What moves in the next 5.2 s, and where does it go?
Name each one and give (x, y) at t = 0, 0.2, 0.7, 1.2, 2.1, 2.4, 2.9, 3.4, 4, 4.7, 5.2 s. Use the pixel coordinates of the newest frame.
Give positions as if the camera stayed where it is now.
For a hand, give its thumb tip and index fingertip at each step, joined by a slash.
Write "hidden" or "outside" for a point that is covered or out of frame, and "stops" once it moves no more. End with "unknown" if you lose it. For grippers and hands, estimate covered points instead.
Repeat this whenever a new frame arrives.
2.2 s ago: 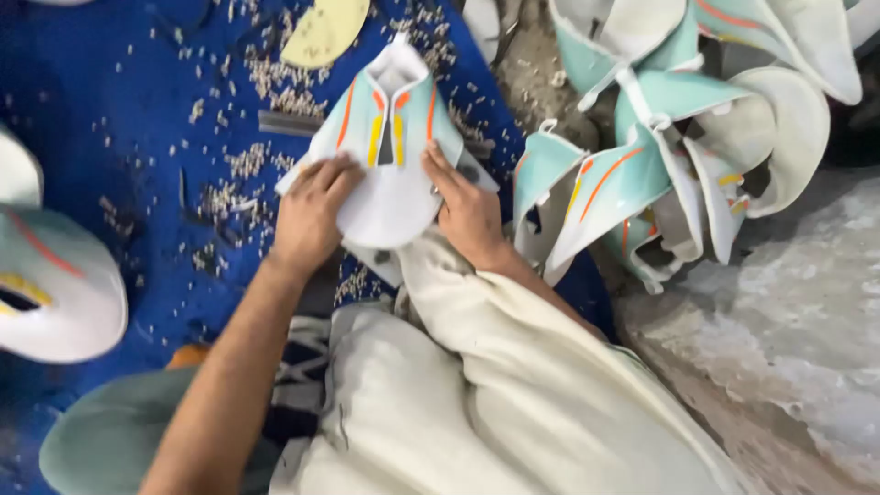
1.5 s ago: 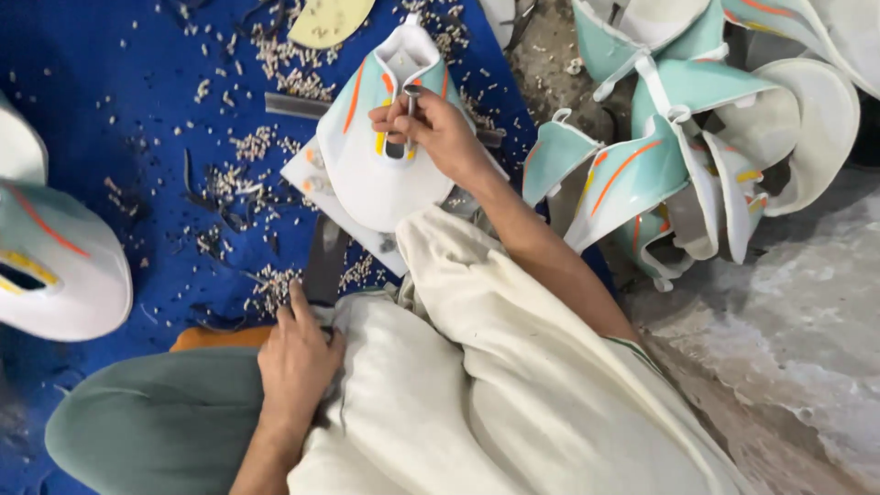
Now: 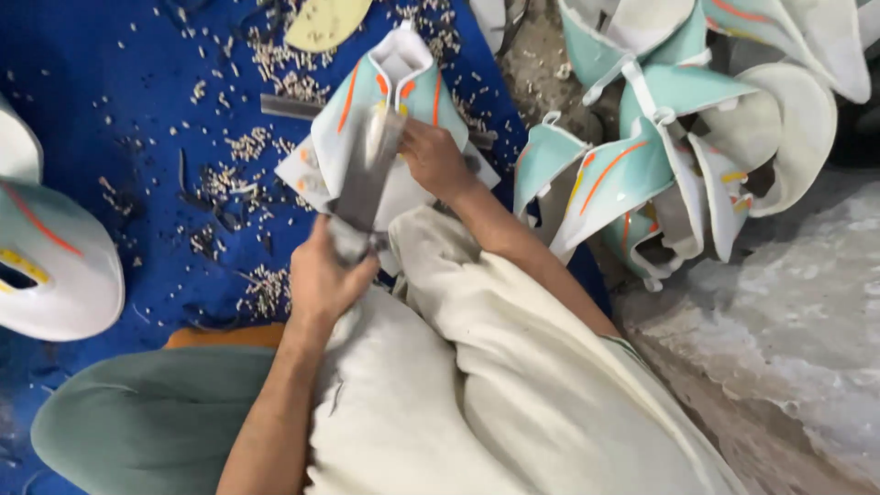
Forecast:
flat metal bar with wrapped handle: (362, 193) (316, 182) (333, 186) (342, 184) (219, 355) (329, 189) (206, 435) (145, 281) (227, 336) (331, 174) (329, 174)
metal hole punch: hidden (428, 64) (430, 72) (425, 73) (415, 57) (468, 46) (370, 101) (381, 85) (384, 91) (398, 63) (401, 59)
left hand: (366, 258)/(338, 244) (354, 257)/(321, 235) (361, 246)/(332, 225) (364, 238)/(334, 217) (374, 225)/(328, 199) (359, 255)/(318, 234) (345, 346)/(275, 317) (335, 264)/(292, 248) (345, 261)/(304, 241) (356, 230)/(323, 210) (354, 223)/(323, 197)
right hand: (395, 130)/(387, 121) (417, 71)/(407, 77) (417, 73)/(407, 78) (409, 72)/(398, 66) (407, 57)/(404, 58) (447, 43)/(437, 50) (362, 103)/(358, 106) (372, 86)/(364, 90) (369, 92)/(366, 90) (389, 62)/(376, 55) (390, 52)/(381, 48)

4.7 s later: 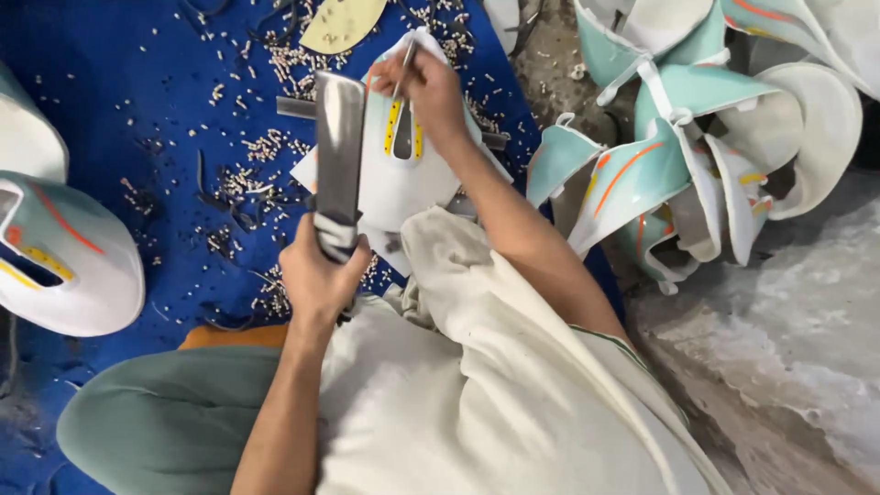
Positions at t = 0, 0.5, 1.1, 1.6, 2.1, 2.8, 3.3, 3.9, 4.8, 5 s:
flat metal bar with wrapped handle: (338, 179) (337, 180) (304, 212) (288, 341) (288, 341) (288, 341) (288, 341) (311, 275) (328, 201) (248, 188)
metal hole punch: (404, 70) (407, 67) (438, 35) (598, 35) (382, 232) (417, 208) (437, 195) (435, 106) (428, 99) (415, 100)
mint and white shoe upper: (401, 142) (401, 142) (401, 142) (400, 117) hidden hidden hidden hidden hidden hidden
mint and white shoe upper: (638, 33) (638, 33) (638, 33) outside (299, 122) (404, 85) (391, 124) stops
left hand: (364, 234)/(332, 214) (362, 227)/(332, 202) (333, 276)/(305, 264) (361, 132)/(329, 131) (298, 173)/(275, 139) (343, 119)/(357, 89) (379, 235)/(392, 191) (333, 321)/(281, 274) (369, 274)/(336, 254) (349, 286)/(302, 265)
right hand: (395, 70)/(382, 63) (397, 60)/(388, 57) (432, 38)/(423, 43) (587, 40)/(595, 21) (395, 221)/(374, 202) (463, 75)/(446, 47) (449, 194)/(428, 155) (421, 112)/(417, 109) (415, 103)/(409, 100) (413, 83)/(407, 84)

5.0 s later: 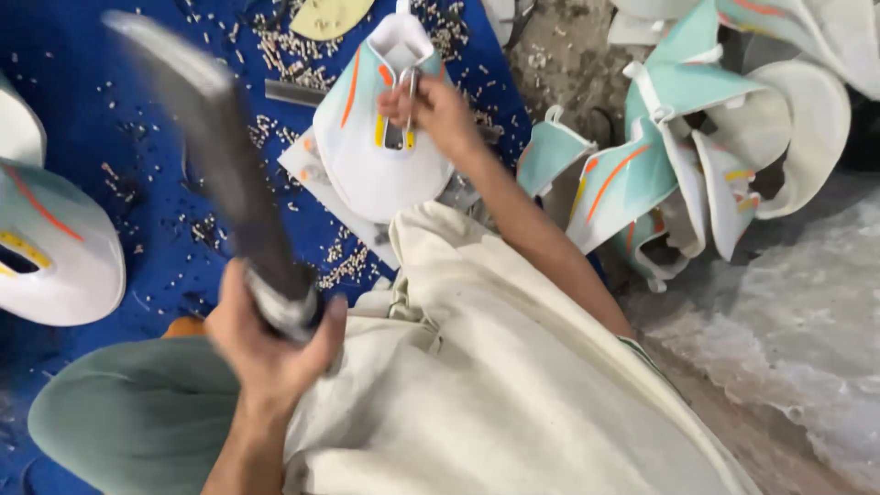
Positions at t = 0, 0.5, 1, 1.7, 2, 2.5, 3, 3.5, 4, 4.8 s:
flat metal bar with wrapped handle: (236, 193) (349, 192) (361, 167) (322, 143) (302, 228) (184, 312) (305, 181) (205, 388) (108, 413) (341, 160)
metal hole punch: (411, 99) (424, 97) (407, 87) (440, 29) (400, 67) (425, 42) (452, 44) (371, 118) (389, 92) hidden
left hand: (338, 291)/(289, 268) (365, 262)/(333, 240) (371, 239)/(336, 206) (362, 236)/(322, 212) (367, 227)/(330, 213) (358, 255)/(291, 198) (350, 258)/(312, 246) (351, 278)/(303, 244) (341, 287)/(271, 259) (356, 227)/(321, 214)
right hand: (410, 83)/(404, 83) (408, 102)/(404, 100) (409, 90)/(403, 80) (428, 24)/(417, 32) (394, 64)/(393, 58) (414, 34)/(410, 35) (447, 39)/(438, 45) (366, 130)/(360, 125) (373, 97)/(374, 99) (378, 101)/(373, 93)

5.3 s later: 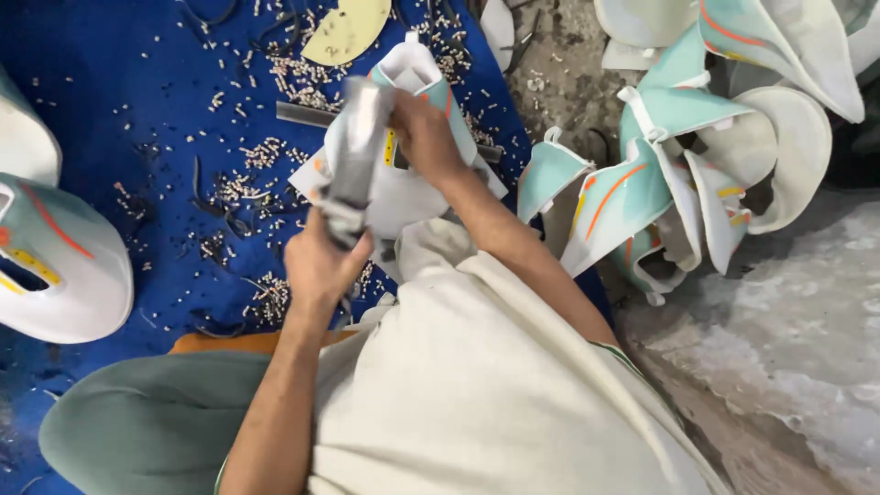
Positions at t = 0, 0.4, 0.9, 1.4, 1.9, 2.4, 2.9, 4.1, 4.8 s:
flat metal bar with wrapped handle: (352, 168) (211, 365) (157, 350) (307, 308) (327, 333) (327, 333) (327, 333) (329, 298) (375, 210)
metal hole punch: hidden (405, 70) (402, 64) (479, 92) (469, 156) (458, 229) hidden (429, 137) (421, 133)
mint and white shoe upper: (616, 201) (616, 201) (616, 201) (616, 201) (645, 198) (436, 111) (436, 26) (409, 148) (409, 148)
left hand: (366, 228)/(331, 206) (363, 266)/(315, 239) (361, 276)/(301, 225) (319, 349)/(276, 348) (362, 151)/(325, 121) (334, 179)/(306, 121) (352, 43)/(363, 18) (336, 346)/(302, 293) (381, 284)/(345, 258)
right hand: (387, 103)/(386, 88) (390, 77)/(386, 76) (389, 63)/(389, 69) (494, 85)/(471, 84) (547, 200)/(570, 178) (455, 240)/(442, 207) (465, 59)/(471, 2) (417, 135)/(411, 131) (414, 154)/(402, 147)

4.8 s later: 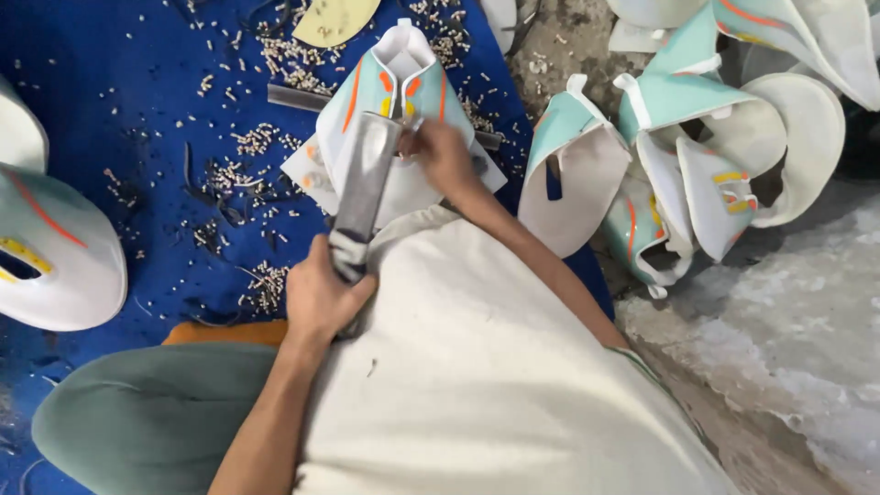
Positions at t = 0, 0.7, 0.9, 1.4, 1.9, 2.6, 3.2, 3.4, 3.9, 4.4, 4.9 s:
flat metal bar with wrapped handle: (360, 203) (359, 193) (280, 164) (326, 156) (343, 167) (318, 157) (325, 181) (256, 207) (341, 202) (244, 342) (211, 390)
metal hole punch: (413, 124) (411, 109) (419, 84) (424, 65) (430, 56) (432, 51) (470, 38) (380, 109) (379, 109) (378, 108) (387, 91)
left hand: (371, 279)/(334, 252) (369, 266)/(338, 238) (359, 263)/(315, 241) (368, 249)/(328, 224) (366, 247)/(331, 228) (360, 252)/(318, 229) (354, 253)/(318, 242) (331, 283)/(285, 264) (359, 263)/(323, 244) (354, 272)/(304, 246) (358, 272)/(310, 254)
right hand: (405, 146)/(393, 138) (398, 128)/(391, 119) (416, 77)/(407, 83) (415, 62)/(408, 68) (416, 55)/(407, 60) (435, 35)/(419, 42) (456, 39)/(440, 43) (380, 96)/(376, 100) (370, 149)/(361, 136) (367, 113)/(365, 113) (375, 94)/(376, 98)

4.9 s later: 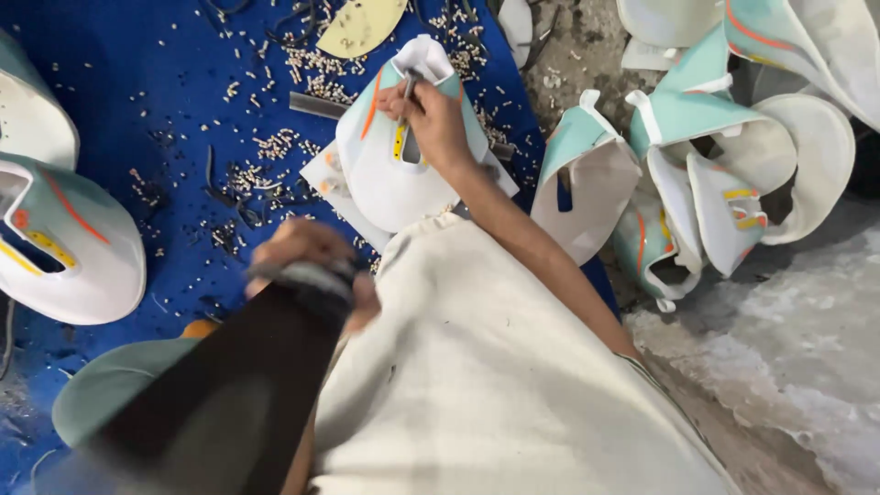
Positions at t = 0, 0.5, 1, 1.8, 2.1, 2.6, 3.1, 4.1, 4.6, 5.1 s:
flat metal bar with wrapped handle: (234, 385) (199, 372) (197, 266) (293, 219) (316, 276) (344, 325) stops
metal hole punch: (407, 94) (414, 68) (419, 65) (394, 70) (458, 117) (606, 193) hidden hidden hidden hidden
mint and white shoe upper: (583, 179) (583, 179) (583, 179) (583, 179) (583, 179) (598, 185) (469, 79) (434, 186) (454, 153) (453, 155)
left hand: (374, 273)/(328, 253) (367, 262)/(324, 245) (370, 270)/(320, 236) (368, 220)/(330, 204) (325, 318)/(289, 315) (348, 184)/(315, 159) (350, 164)/(287, 103) (415, 216)/(414, 173) (405, 177)/(418, 151) (398, 186)/(405, 153)
right hand: (395, 96)/(395, 100) (403, 70)/(400, 78) (409, 57)/(403, 64) (389, 74)/(391, 63) (485, 90)/(465, 95) (587, 171)/(590, 167) (451, 188)/(442, 155) (414, 218)/(401, 188) (439, 163)/(434, 127) (429, 151)/(427, 129)

